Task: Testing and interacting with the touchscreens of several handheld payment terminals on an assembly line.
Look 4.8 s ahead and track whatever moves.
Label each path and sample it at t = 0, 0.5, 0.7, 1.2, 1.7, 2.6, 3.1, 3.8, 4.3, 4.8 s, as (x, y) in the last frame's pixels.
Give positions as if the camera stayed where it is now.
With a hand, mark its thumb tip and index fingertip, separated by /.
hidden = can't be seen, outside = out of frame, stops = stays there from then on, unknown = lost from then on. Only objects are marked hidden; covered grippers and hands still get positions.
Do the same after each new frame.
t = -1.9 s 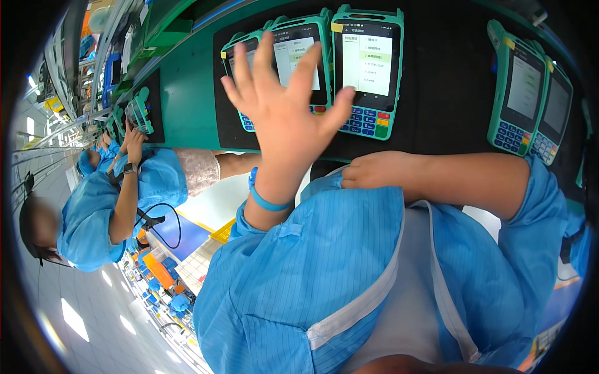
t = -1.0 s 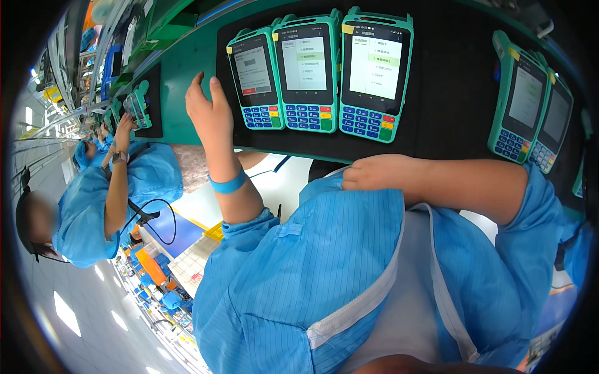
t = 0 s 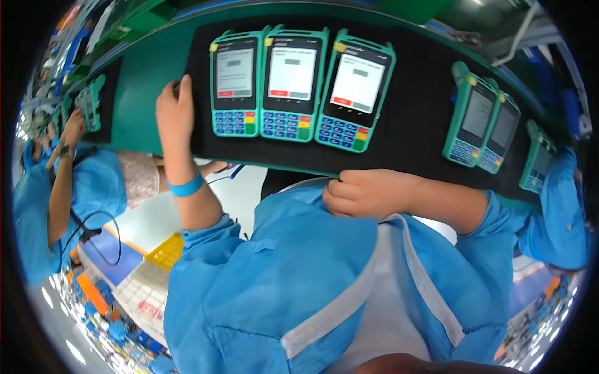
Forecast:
left hand: (184, 76)/(178, 80) (193, 76)/(175, 89) (204, 74)/(185, 90) (194, 83)/(180, 95) (201, 78)/(184, 91) (234, 86)/(214, 66) (237, 97)/(232, 63) (244, 93)/(225, 51) (294, 89)/(253, 35) (359, 99)/(349, 29)
right hand: (344, 215)/(335, 205) (365, 180)/(360, 170) (368, 180)/(369, 167) (370, 183)/(373, 169) (370, 183)/(376, 158) (377, 177)/(381, 154) unknown

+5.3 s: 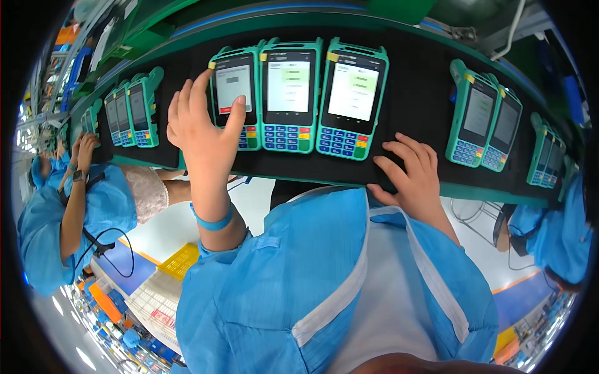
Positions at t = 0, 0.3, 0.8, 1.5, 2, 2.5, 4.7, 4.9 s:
black mat with three green payment terminals: (290, 101) (290, 101) (290, 101) (290, 101) (290, 101) (290, 101) (291, 100) (306, 100)
left hand: (241, 102)/(208, 73) (235, 110)/(207, 83) (191, 111)/(181, 116) (168, 95)/(169, 106) (202, 92)/(189, 91) (233, 84)/(209, 86) (188, 87)/(184, 89) (198, 88)/(194, 83)
right hand: (375, 185)/(379, 163) (380, 184)/(382, 160) (380, 184)/(384, 161) (377, 186)/(383, 163) (385, 184)/(389, 160) (388, 184)/(392, 158) (384, 185)/(387, 167) (351, 185)/(344, 175)

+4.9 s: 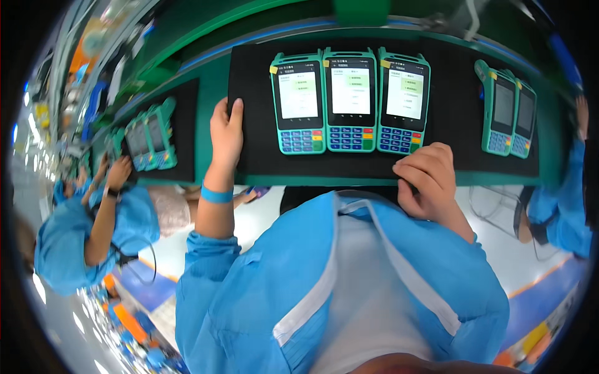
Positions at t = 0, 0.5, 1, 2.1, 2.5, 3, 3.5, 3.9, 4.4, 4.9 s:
black mat with three green payment terminals: (348, 108) (330, 104) (325, 101) stops
black mat with three green payment terminals: (150, 138) (150, 138) (132, 139) (186, 128) (195, 125) stops
left hand: (238, 103)/(232, 99) (254, 112)/(248, 88) (160, 137)/(154, 125) (240, 112)/(242, 111) (206, 138)/(202, 127) (192, 149)/(182, 134) (168, 148)/(161, 139) (157, 138)/(151, 127) (168, 135)/(161, 122) (191, 131)/(184, 115)
right hand: (399, 179)/(396, 169) (283, 170)/(272, 167) (341, 159)/(335, 150) (352, 154)/(345, 146) (233, 151)/(221, 135) (224, 145)/(220, 120) (225, 143)/(226, 128) (223, 143)/(224, 128) (225, 143)/(226, 129) (228, 144)/(228, 131)

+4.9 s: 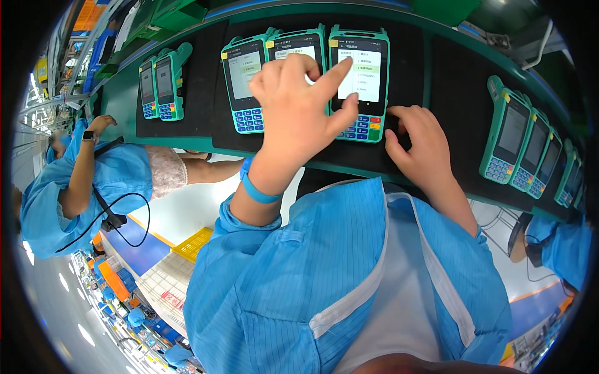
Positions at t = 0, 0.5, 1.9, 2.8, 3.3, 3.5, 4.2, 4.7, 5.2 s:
left hand: (347, 98)/(347, 69) (261, 84)/(254, 61) (146, 89)/(143, 79) (157, 87)/(155, 75) (166, 90)/(163, 78) (197, 113)/(192, 119) (198, 99)/(209, 111) (222, 53)/(210, 46) (233, 62)/(217, 48)
right hand: (391, 133)/(393, 115) (392, 135)/(394, 117) (394, 131)/(396, 114) (392, 130)/(394, 112) (393, 132)/(395, 114) (393, 131)/(394, 114) (388, 156)/(393, 129) (389, 171)/(391, 135) (398, 175)/(398, 138)

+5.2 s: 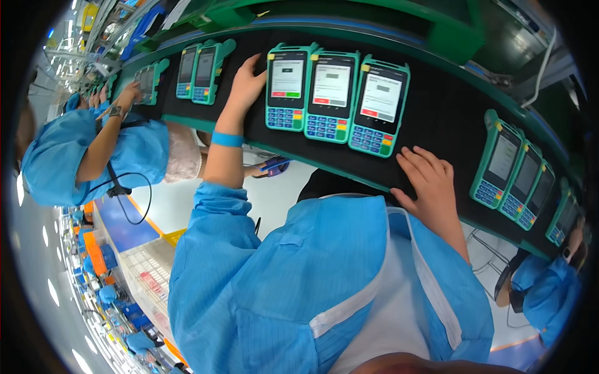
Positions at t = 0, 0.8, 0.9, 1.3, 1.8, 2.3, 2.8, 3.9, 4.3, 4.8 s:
left hand: (272, 69)/(260, 54) (256, 70)/(250, 57) (255, 70)/(248, 57) (251, 67)/(249, 59) (250, 68)/(248, 60) (250, 69)/(249, 60) (243, 71)/(241, 63) (269, 67)/(261, 57) (273, 67)/(262, 55) (274, 69)/(263, 57)
right hand: (397, 191)/(401, 158) (380, 190)/(401, 147) stops

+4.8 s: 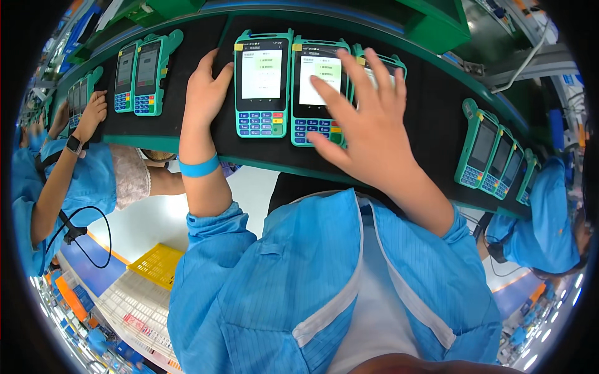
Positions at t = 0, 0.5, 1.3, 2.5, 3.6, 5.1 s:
black mat with three green payment terminals: (321, 95) (321, 95) (321, 95) (321, 95) (300, 89) (283, 86)
black mat with two green payment terminals: (146, 75) (146, 75) (146, 75) (146, 75) (146, 75) (87, 92)
left hand: (231, 63)/(216, 49) (211, 69)/(205, 54) (222, 61)/(212, 50) (200, 61)/(196, 51) (255, 76)/(250, 38) (107, 91)/(107, 88)
right hand: (320, 134)/(316, 84) (381, 139)/(416, 91) (380, 181)/(399, 132) (356, 180)/(380, 136) (317, 142)/(328, 139) (226, 137)/(217, 131)

